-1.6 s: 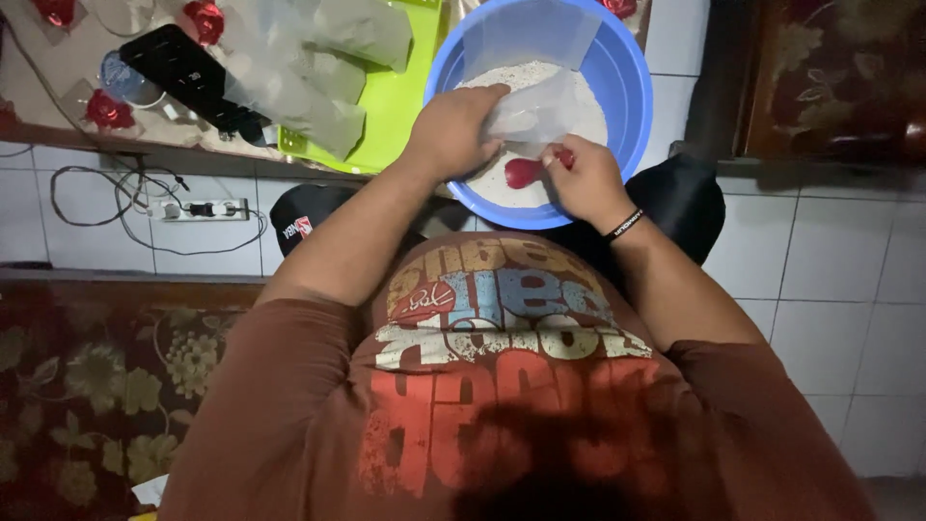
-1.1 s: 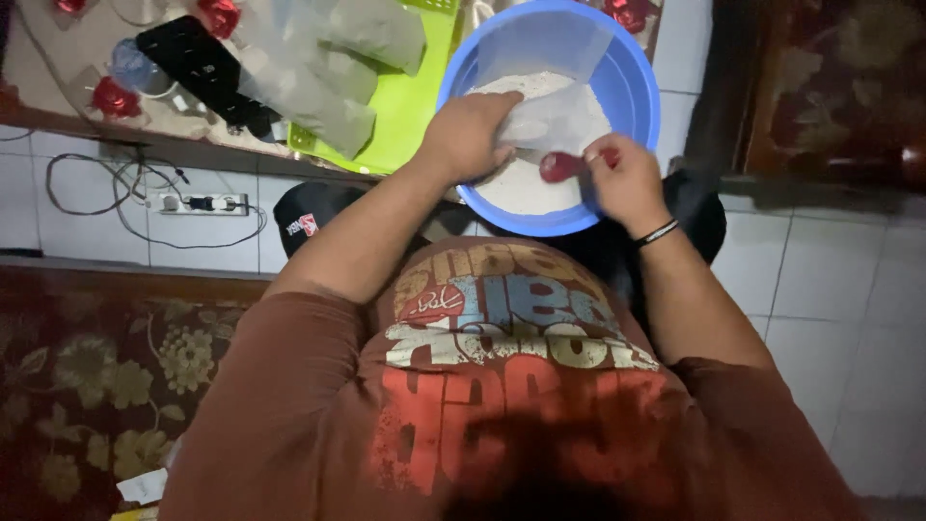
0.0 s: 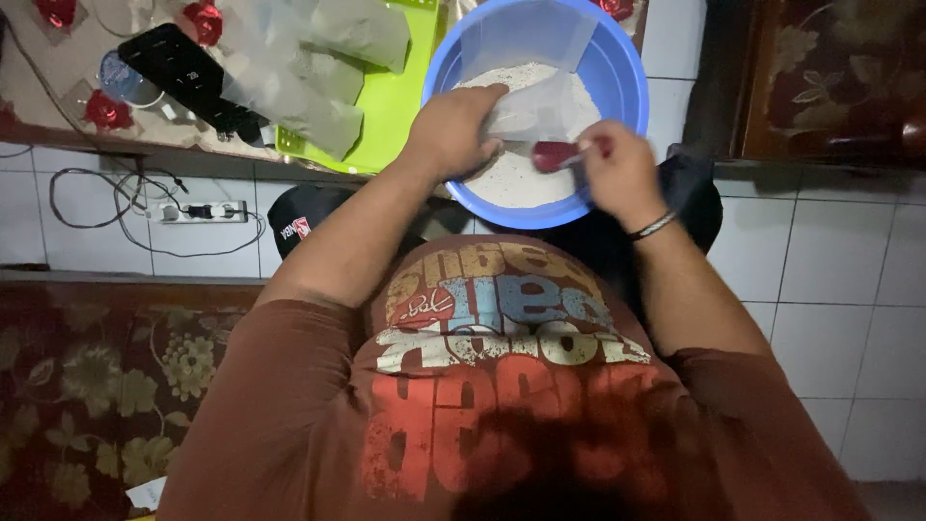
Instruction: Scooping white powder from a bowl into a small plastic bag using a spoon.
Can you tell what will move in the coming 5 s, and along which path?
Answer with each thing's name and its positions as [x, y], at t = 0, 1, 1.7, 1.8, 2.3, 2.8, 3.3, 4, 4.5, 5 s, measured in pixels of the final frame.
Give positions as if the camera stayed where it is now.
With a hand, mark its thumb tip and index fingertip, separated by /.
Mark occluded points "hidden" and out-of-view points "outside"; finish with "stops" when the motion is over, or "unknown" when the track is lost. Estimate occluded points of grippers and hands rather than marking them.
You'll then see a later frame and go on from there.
red plastic spoon: [569, 152] [654, 97] [545, 177] [580, 162] [644, 102] [546, 175] [629, 112] [552, 158] [642, 106] [605, 138]
right hand: [591, 139]/[584, 138] [676, 102]/[670, 101] [563, 159]/[561, 162] [596, 146]/[593, 146] [667, 105]/[661, 104] [563, 159]/[556, 160] [664, 115]/[661, 113] [563, 146]/[565, 151] [669, 86]/[663, 88] [624, 114]/[620, 117]

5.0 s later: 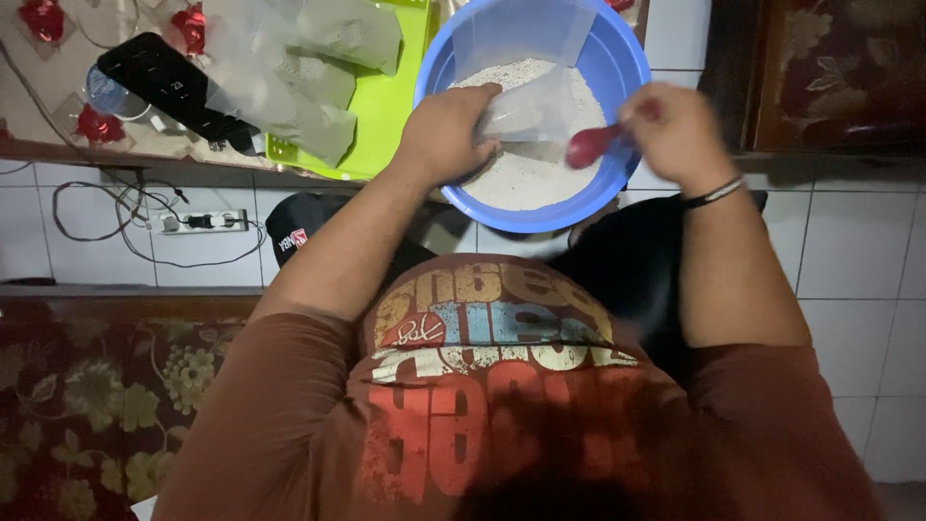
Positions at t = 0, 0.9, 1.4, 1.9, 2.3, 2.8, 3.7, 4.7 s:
red plastic spoon: [608, 136] [649, 98] [590, 148] [555, 169] [648, 85] [572, 151] [640, 81] [612, 109]
right hand: [627, 110]/[622, 114] [679, 82]/[671, 84] [604, 130]/[598, 130] [563, 147]/[565, 155] [679, 80]/[674, 77] [588, 139]/[583, 139] [676, 75]/[676, 76] [632, 96]/[627, 93]

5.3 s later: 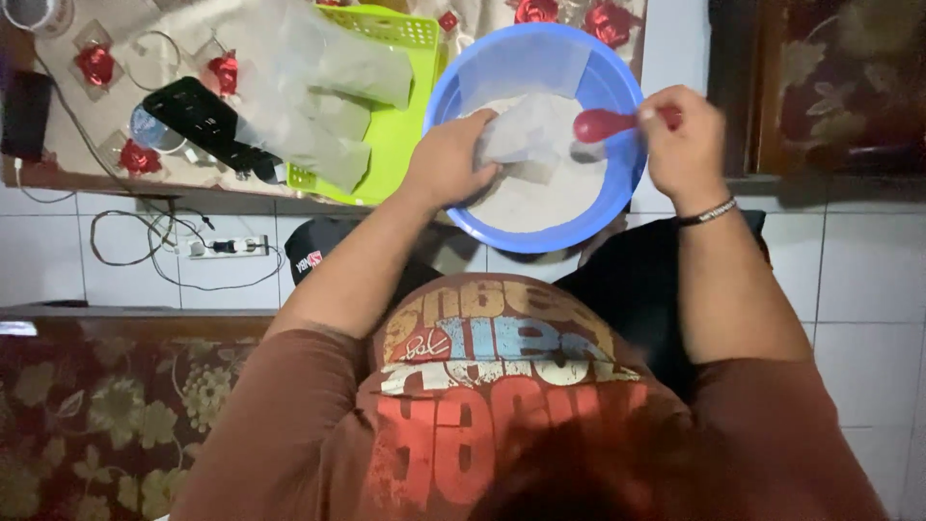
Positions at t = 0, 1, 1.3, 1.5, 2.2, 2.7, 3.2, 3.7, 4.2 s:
red plastic spoon: [624, 123] [595, 146] [613, 113] [626, 106] [577, 157] [618, 109] [542, 198] [628, 113] [561, 178]
right hand: [646, 112]/[639, 112] [612, 128]/[608, 131] [646, 115]/[641, 112] [645, 109]/[639, 106] [593, 141]/[588, 143] [637, 109]/[632, 109] [544, 183]/[542, 180] [657, 109]/[649, 109] [579, 165]/[569, 166]

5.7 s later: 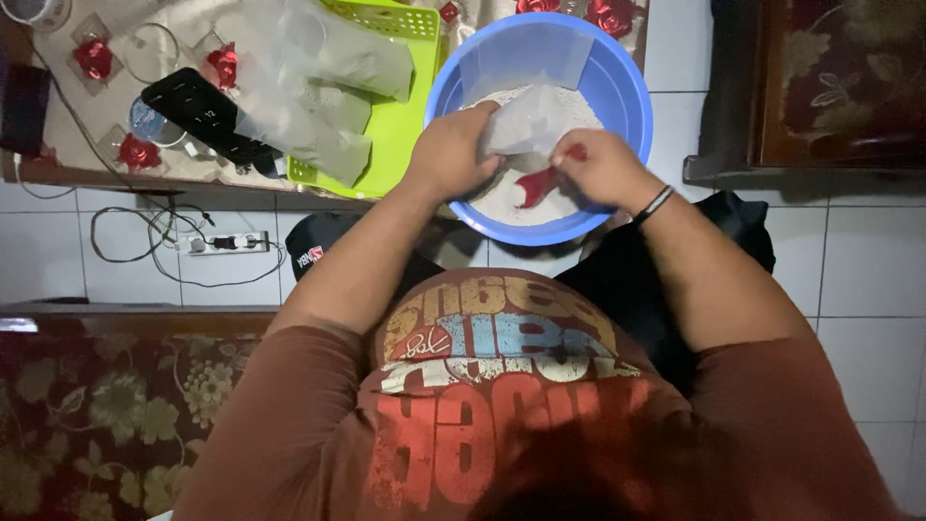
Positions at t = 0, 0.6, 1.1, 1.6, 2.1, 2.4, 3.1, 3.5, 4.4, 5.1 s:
red plastic spoon: [547, 178] [639, 89] [543, 191] [632, 99] [555, 162] [544, 183] [624, 104] [543, 188] [617, 112] [572, 158]
right hand: [555, 158]/[557, 155] [661, 94]/[653, 94] [551, 174]/[548, 178] [662, 97]/[659, 97] [569, 154]/[567, 154] [550, 160]/[554, 167] [644, 101]/[640, 102] [548, 175]/[546, 172] [635, 110]/[630, 108] [590, 143]/[583, 142]

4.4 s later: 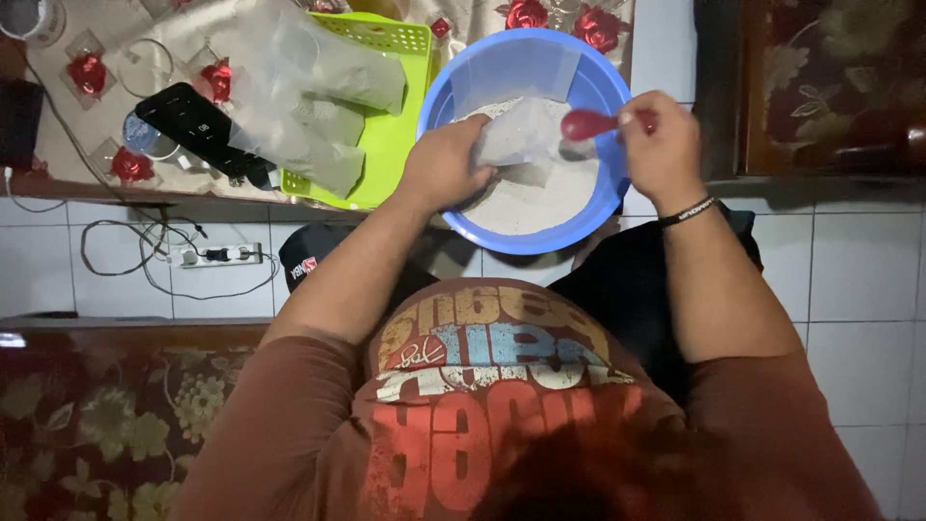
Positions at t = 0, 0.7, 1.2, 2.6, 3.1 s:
red plastic spoon: [606, 123] [564, 168] [619, 106] [587, 148] [537, 192]
right hand: [624, 121]/[619, 119] [581, 153]/[574, 152] [640, 110]/[633, 108] [606, 131]/[599, 133] [547, 170]/[548, 176]

